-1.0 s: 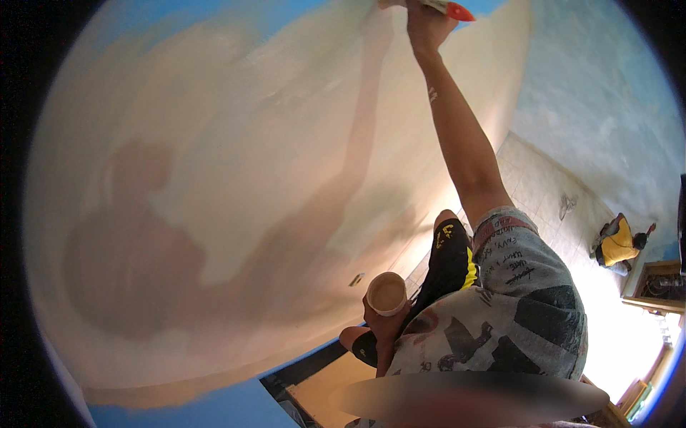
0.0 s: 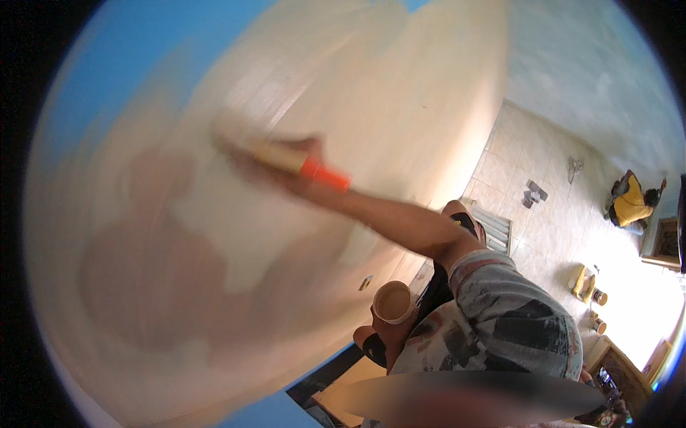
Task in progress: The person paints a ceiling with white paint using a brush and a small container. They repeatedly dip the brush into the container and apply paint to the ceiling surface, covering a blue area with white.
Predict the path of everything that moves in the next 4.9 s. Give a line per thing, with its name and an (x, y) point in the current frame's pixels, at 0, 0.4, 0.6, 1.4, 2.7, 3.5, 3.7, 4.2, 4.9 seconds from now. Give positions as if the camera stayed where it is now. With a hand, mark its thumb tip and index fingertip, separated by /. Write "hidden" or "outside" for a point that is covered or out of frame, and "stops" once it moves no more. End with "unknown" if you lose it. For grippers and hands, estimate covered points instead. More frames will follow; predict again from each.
paintbrush with orange-tipped wooden handle: (281, 159) (423, 10) (397, 9) (366, 47) outside (297, 43) (231, 220) (422, 221) (422, 205)
small white paint container: hidden hidden hidden hidden (393, 299) (399, 294) (403, 294) (387, 317) (361, 311)
right hand: (254, 154)/(253, 140) (408, 11)/(416, 9) (376, 17)/(386, 14) (351, 43)/(356, 34) outside (277, 52)/(278, 35) (219, 226)/(209, 210) (419, 215)/(413, 213) (422, 198)/(415, 200)

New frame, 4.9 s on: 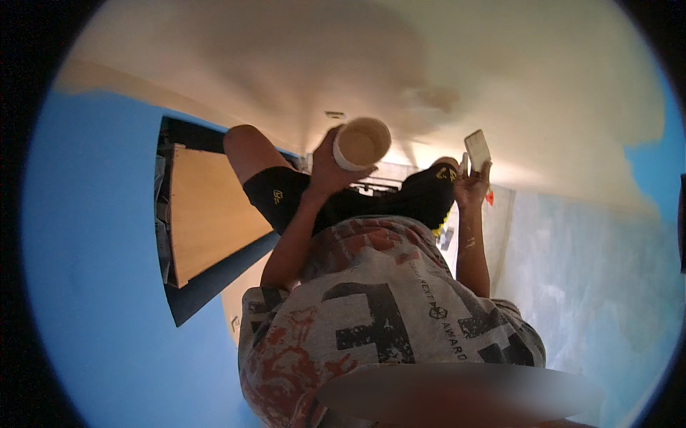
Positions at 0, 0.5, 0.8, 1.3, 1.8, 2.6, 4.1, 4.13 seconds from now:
paintbrush with orange-tipped wooden handle: (480, 163) (462, 175) (444, 172) (438, 144) (434, 114) (470, 135) (390, 160) (390, 162)
small white paint container: (361, 144) (350, 137) (355, 139) (354, 132) (350, 133) (359, 136) (377, 163) (377, 165)
left hand: (374, 168)/(349, 128) (368, 158)/(343, 125) (369, 160)/(344, 127) (372, 152)/(345, 123) (368, 152)/(340, 125) (374, 157)/(350, 125) (385, 186)/(375, 141) (385, 187)/(375, 142)
right hand: (490, 163)/(480, 154) (470, 173)/(461, 167) (447, 170)/(443, 167) (434, 135)/(435, 132) (434, 106)/(429, 98) (474, 136)/(469, 126) (381, 165)/(380, 149) (382, 166)/(380, 151)

